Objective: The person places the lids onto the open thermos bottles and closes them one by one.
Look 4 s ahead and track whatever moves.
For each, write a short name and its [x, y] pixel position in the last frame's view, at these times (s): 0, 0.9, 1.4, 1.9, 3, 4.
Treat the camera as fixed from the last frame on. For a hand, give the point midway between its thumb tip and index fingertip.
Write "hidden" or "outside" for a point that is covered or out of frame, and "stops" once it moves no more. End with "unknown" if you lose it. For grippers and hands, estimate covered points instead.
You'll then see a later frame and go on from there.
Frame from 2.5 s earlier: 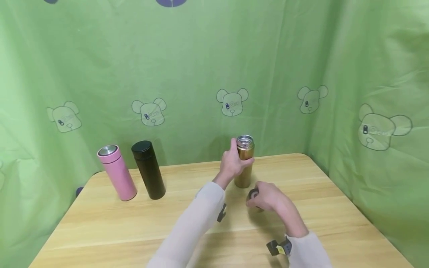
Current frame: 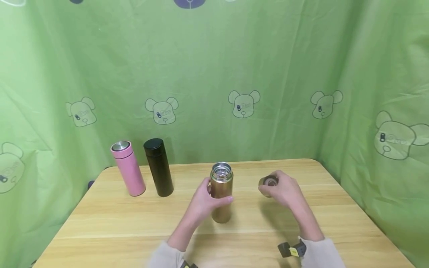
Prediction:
gold thermos lid: [269, 185] [266, 185] [259, 180] [254, 173] [254, 169] [237, 155]
right hand: [275, 181] [272, 181] [266, 175] [258, 167] [259, 164] [242, 150]

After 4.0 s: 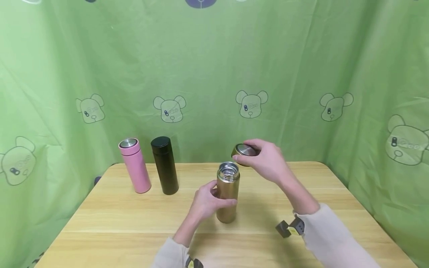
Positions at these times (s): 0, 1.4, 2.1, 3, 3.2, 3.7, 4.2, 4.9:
gold thermos lid: [244, 155] [230, 164] [228, 167] stops
right hand: [249, 150] [234, 161] [232, 165] [236, 164] stops

